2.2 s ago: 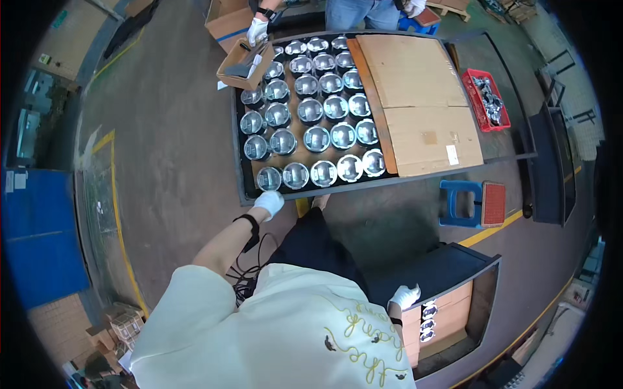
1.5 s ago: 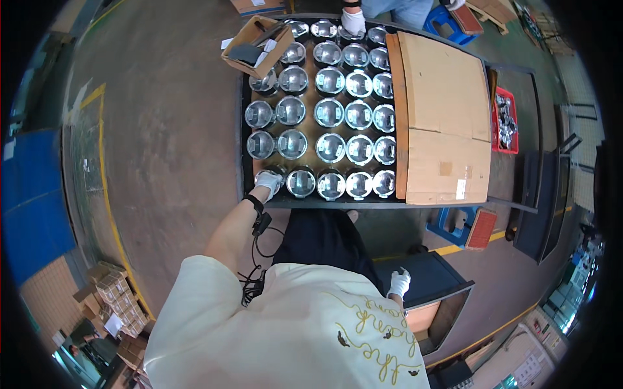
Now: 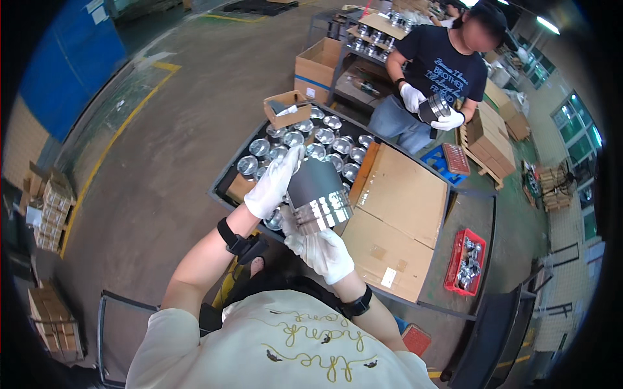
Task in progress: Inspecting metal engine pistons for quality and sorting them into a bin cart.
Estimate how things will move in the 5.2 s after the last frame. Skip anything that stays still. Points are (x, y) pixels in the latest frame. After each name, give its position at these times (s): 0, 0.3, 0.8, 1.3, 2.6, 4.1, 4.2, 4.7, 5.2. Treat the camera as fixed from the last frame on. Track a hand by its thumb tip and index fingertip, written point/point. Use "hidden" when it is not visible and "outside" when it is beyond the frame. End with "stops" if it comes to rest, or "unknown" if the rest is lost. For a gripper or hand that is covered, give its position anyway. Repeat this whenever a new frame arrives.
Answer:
metal engine piston: (318, 195) (342, 198) (343, 205) (314, 224) (351, 260) (372, 249) stops
metal engine piston: (257, 204) (257, 204) (257, 204) (257, 204) (257, 204) (252, 195) (250, 190) (305, 210) (376, 239)
left hand: (295, 173)/(299, 145) (321, 152)/(328, 170) (314, 203)/(328, 196) (311, 200)/(338, 199) (343, 280)/(347, 228) (249, 184)/(253, 192) (243, 175)/(252, 184) (294, 172)/(308, 182) (366, 213)/(375, 197)
right hand: (322, 229)/(293, 209) (344, 222)/(319, 201) (342, 231)/(370, 193) (321, 246)/(369, 204) (337, 279)/(344, 279) (319, 256)/(322, 250) (319, 247)/(320, 240) (324, 248)/(324, 231) (380, 256)/(348, 236)

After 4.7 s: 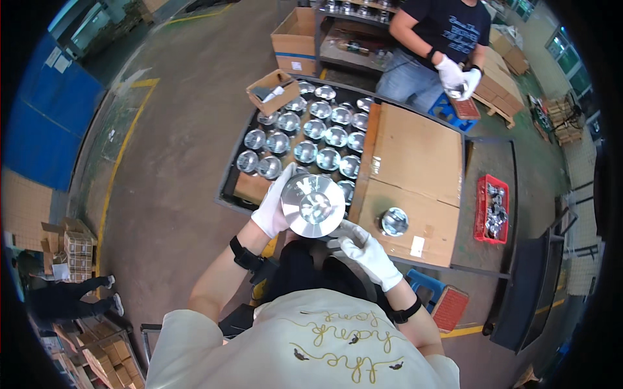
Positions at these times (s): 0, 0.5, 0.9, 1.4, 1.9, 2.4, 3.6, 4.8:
metal engine piston: (312, 204) (395, 228) (391, 218) (354, 235) (348, 225) (340, 214) (232, 247) (122, 181)
left hand: (291, 166)/(309, 172) (379, 202)/(387, 180) (342, 218)/(357, 198) (342, 222)/(359, 208) (323, 205)/(342, 199) (318, 198)/(334, 197) (211, 235)/(229, 237) (128, 176)/(134, 181)
right hand: (342, 243)/(338, 221) (404, 246)/(365, 226) (396, 237)/(407, 198) (362, 253)/(405, 210) (355, 254)/(391, 211) (361, 252)/(389, 213) (237, 247)/(221, 223) (161, 184)/(158, 173)

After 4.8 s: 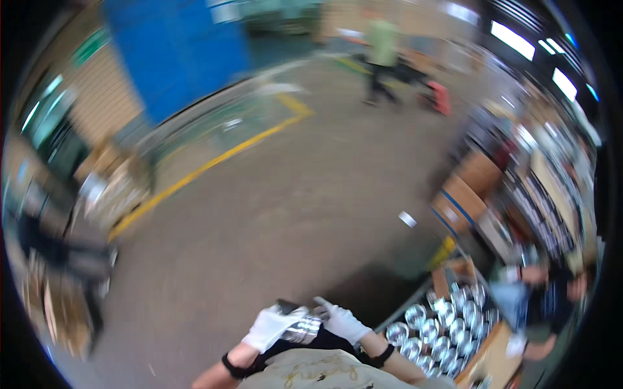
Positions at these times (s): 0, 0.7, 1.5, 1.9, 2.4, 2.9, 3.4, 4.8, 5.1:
metal engine piston: (300, 324) (356, 228) (430, 212) (446, 207) (453, 202) (463, 197) (462, 193) (466, 184) (466, 184)
dark gray sandpaper sheet: (453, 281) (453, 281) (438, 286) (448, 281) (477, 226) (465, 210) (467, 201) (472, 193) (470, 195)
left hand: (302, 310)/(299, 309) (367, 222)/(365, 222) (438, 209)/(435, 210) (454, 208)/(451, 210) (461, 202)/(458, 204) (471, 198)/(465, 201) (467, 194)/(465, 195) (470, 187)/(467, 187) (471, 187)/(468, 187)
right hand: (319, 319)/(318, 298) (400, 290)/(410, 287) (435, 295)/(433, 298) (441, 294)/(442, 295) (473, 246)/(477, 244) (465, 217)/(472, 220) (470, 205)/(474, 206) (471, 201)/(478, 201) (470, 203)/(477, 203)

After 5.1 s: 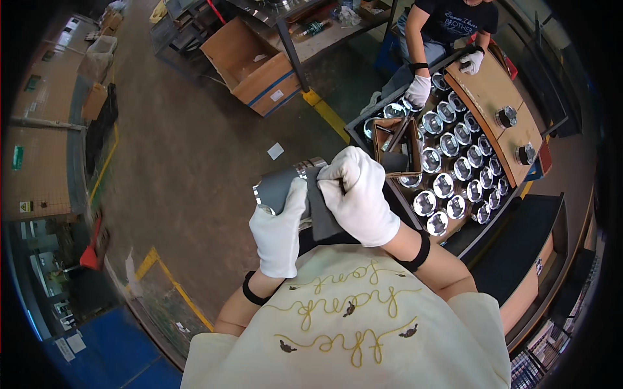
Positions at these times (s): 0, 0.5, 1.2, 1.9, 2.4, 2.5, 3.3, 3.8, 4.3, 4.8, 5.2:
metal engine piston: (290, 192) (301, 195) (296, 199) (298, 209) (303, 210) (296, 206) (276, 188) (285, 189) (284, 187) (289, 187) (286, 182)
dark gray sandpaper sheet: (324, 206) (335, 218) (333, 222) (336, 231) (345, 223) (337, 204) (310, 190) (320, 218) (324, 197) (322, 205) (345, 211)
left hand: (299, 184)/(294, 183) (310, 189)/(305, 186) (304, 194)/(297, 190) (305, 212)/(300, 213) (312, 214)/(308, 215) (309, 209)/(304, 208) (282, 175)/(280, 171) (287, 178)/(284, 175) (291, 173)/(288, 171) (291, 172)/(288, 172) (283, 174)/(281, 172)
right hand: (329, 187)/(336, 180) (337, 197)/(345, 195) (338, 196)/(346, 195) (341, 205)/(350, 206) (347, 190)/(355, 191) (340, 178)/(347, 178) (305, 171)/(315, 169) (318, 195)/(327, 195) (316, 175)/(325, 174) (316, 187)/(325, 186) (346, 196)/(355, 194)

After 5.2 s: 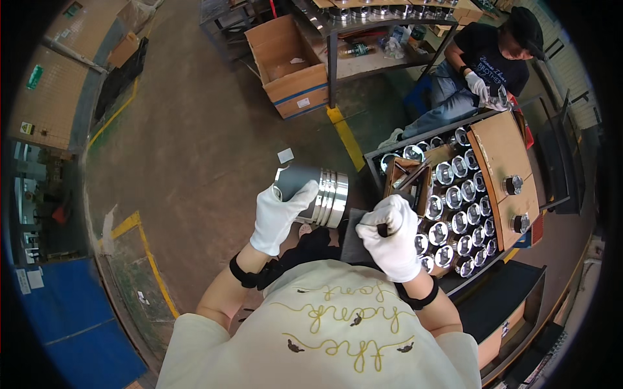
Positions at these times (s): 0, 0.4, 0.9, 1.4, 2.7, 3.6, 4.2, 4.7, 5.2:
metal engine piston: (311, 194) (320, 201) (318, 214) (325, 204) (404, 306) outside outside (494, 386) (512, 352)
dark gray sandpaper sheet: (357, 236) (342, 235) (349, 226) (414, 190) (410, 188) (410, 188) (410, 188) (410, 188) hidden
left hand: (312, 186)/(309, 183) (323, 209)/(318, 205) (324, 218)/(319, 216) (309, 189)/(308, 194) (387, 281)/(409, 251) outside outside (479, 386)/(507, 376) (502, 358)/(509, 353)
right hand: (363, 223)/(375, 224) (348, 212)/(358, 216) (353, 201)/(363, 205) (423, 184)/(427, 180) (398, 313)/(407, 288) outside outside/(462, 388) (488, 386)/(496, 374) (500, 350)/(503, 340)

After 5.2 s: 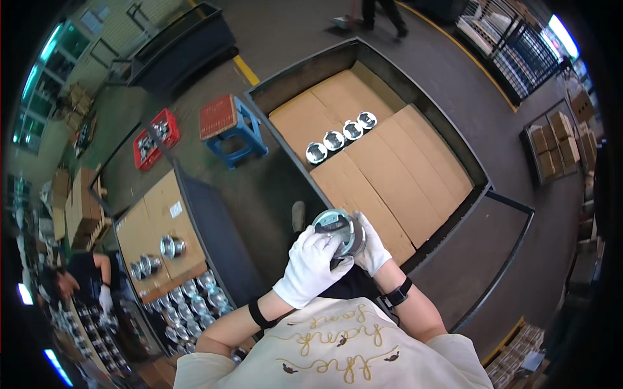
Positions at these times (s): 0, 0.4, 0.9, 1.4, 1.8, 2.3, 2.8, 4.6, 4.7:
metal engine piston: (338, 234) (307, 157) (345, 82) (379, 119) (386, 110) (386, 110) (386, 110) hidden hidden
metal engine piston: (218, 298) hidden hidden hidden hidden hidden hidden (211, 321) (205, 317)
left hand: (348, 259)/(340, 241) (319, 165)/(310, 170) (349, 93)/(347, 93) (377, 129)/(376, 133) (372, 129)/(376, 128) (288, 169)/(288, 168) (246, 244)/(248, 249) (204, 342)/(202, 326) (195, 337)/(193, 320)
right hand: (360, 213)/(338, 211) (337, 171)/(318, 173) (348, 230)/(352, 233) (346, 237)/(352, 236) (349, 235)/(354, 235) (354, 219)/(354, 221) (376, 230)/(379, 225) (210, 218)/(211, 219) (201, 223)/(203, 224)

